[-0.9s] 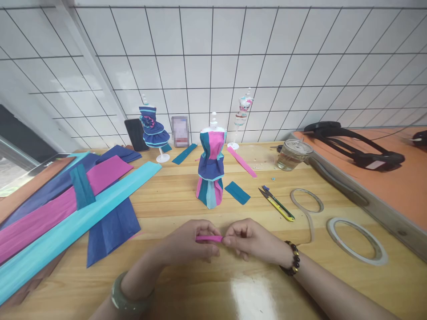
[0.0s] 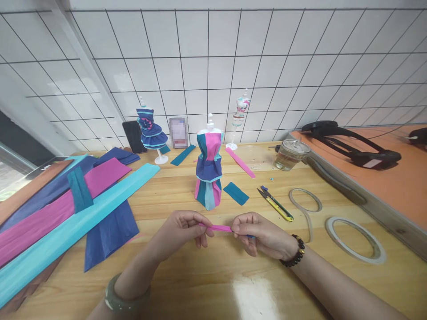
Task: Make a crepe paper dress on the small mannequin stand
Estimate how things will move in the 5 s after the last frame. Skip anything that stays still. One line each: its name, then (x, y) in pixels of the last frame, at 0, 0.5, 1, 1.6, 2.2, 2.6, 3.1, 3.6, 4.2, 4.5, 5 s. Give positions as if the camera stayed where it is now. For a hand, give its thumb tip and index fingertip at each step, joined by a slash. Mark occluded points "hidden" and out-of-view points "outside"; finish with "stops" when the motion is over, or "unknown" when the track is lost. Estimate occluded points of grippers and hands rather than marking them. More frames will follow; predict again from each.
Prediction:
narrow pink and blue paper band: (223, 228) (223, 230) (222, 232) (220, 233) (221, 240) (220, 245) (219, 242) (218, 231) (220, 235) (221, 232) (215, 223)
left hand: (210, 227)/(211, 229) (208, 229)/(210, 234) (207, 232)/(209, 239) (213, 236)/(202, 237) (216, 242)/(215, 238) (219, 244)/(215, 259) (219, 241)/(215, 253) (207, 230)/(205, 240) (216, 236)/(214, 246) (212, 234)/(209, 241) (207, 225)/(203, 233)
right hand: (231, 228)/(236, 237) (233, 231)/(238, 239) (231, 232)/(238, 239) (229, 235)/(237, 242) (227, 242)/(235, 251) (224, 244)/(232, 257) (222, 242)/(229, 254) (229, 230)/(236, 239) (224, 236)/(232, 247) (230, 224)/(229, 240) (230, 221)/(234, 232)

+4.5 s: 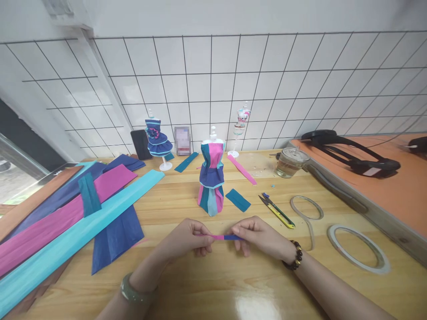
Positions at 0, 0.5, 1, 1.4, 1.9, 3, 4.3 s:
narrow pink and blue paper band: (223, 237) (218, 228) (215, 186) (214, 167) (210, 165) (209, 164) (208, 169)
left hand: (215, 239)/(212, 247) (210, 230)/(206, 237) (203, 187)/(202, 194) (203, 168)/(199, 175) (197, 165)/(195, 169) (201, 157)/(196, 163) (206, 156)/(206, 149)
right hand: (232, 229)/(232, 246) (232, 226)/(236, 237) (239, 185)/(238, 192) (237, 163)/(233, 166) (233, 163)/(229, 165) (223, 155)/(219, 159) (217, 156)/(213, 160)

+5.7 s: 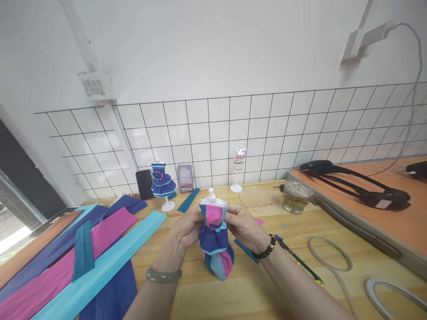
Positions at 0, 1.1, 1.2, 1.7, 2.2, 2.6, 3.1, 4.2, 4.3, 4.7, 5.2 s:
narrow pink and blue paper band: (213, 227) (212, 205) (210, 204) (215, 202) (221, 204) (222, 207) (219, 206) (214, 204) stops
small mannequin in pink, teal and blue dress: (214, 237) (211, 220) (209, 219) (207, 218) (210, 220) (212, 221) (211, 217) stops
left hand: (218, 213)/(221, 204) (214, 205)/(207, 186) (210, 204)/(204, 183) (207, 205)/(202, 184) (210, 208)/(209, 190) (213, 210)/(213, 194) (212, 206)/(210, 192) (212, 203)/(213, 193) (213, 203)/(215, 193) stops
right hand: (219, 212)/(213, 211) (219, 206)/(216, 203) (218, 207)/(216, 204) (221, 203)/(224, 199) (215, 206)/(216, 200) (215, 206)/(218, 204) (217, 205)/(214, 202) (215, 207)/(210, 205) stops

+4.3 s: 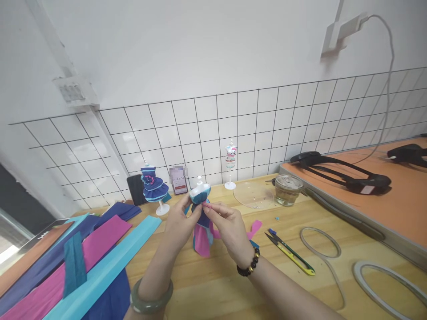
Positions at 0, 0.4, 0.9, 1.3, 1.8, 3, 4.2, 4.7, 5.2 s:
narrow pink and blue paper band: (205, 205) (205, 205) (204, 204) (204, 203) (202, 204) (199, 203) stops
right hand: (205, 208)/(201, 206) (205, 208)/(200, 205) (206, 210)/(200, 206) (207, 213)/(198, 208) (205, 218)/(197, 211) (212, 213)/(195, 204) (214, 213)/(196, 203) (212, 209)/(201, 202) (209, 212)/(198, 202)

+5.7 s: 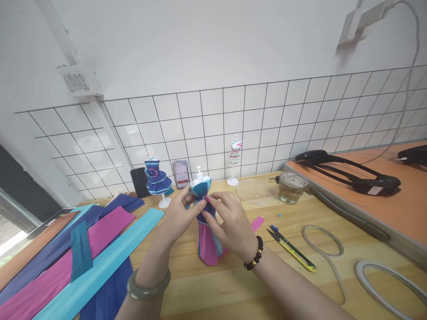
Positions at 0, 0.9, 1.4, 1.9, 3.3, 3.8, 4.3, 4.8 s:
narrow pink and blue paper band: (205, 199) (215, 196) (215, 194) (212, 194) stops
thin roll of tape with loose end: (323, 240) (323, 240) (323, 240) (323, 240) (323, 240) (323, 242) (332, 249) (337, 276)
left hand: (207, 201)/(207, 186) (206, 200)/(208, 191) (205, 198)/(203, 188) (203, 199)/(202, 188) (202, 211)/(201, 193) (197, 219)/(193, 193) (190, 223)/(183, 199) outside/(288, 285)
right hand: (208, 211)/(203, 199) (216, 197)/(216, 198) (231, 198)/(232, 191) (330, 246)/(324, 242) (343, 277)/(329, 266) (344, 269)/(326, 255) (337, 265)/(326, 261) (322, 296)/(312, 296)

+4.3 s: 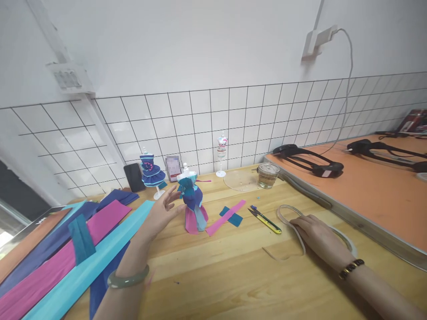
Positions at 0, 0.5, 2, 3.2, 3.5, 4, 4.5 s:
thin roll of tape with loose end: (291, 215) (283, 221) (243, 243) (241, 246) stops
yellow and black thread snips: (266, 220) (266, 220) (266, 220) (262, 217) (267, 231) (252, 268) (247, 267)
left hand: (184, 203)/(177, 186) (269, 258)/(257, 237) (231, 270)/(236, 272) (233, 267)/(239, 248) (232, 263)/(233, 240) (232, 261)/(229, 236) (230, 264)/(230, 237)
right hand: (295, 226)/(289, 226) (277, 238)/(272, 241) (247, 265)/(244, 274) (271, 224)/(263, 222) (270, 227)/(262, 226) (259, 272)/(249, 271) (250, 270)/(242, 271)

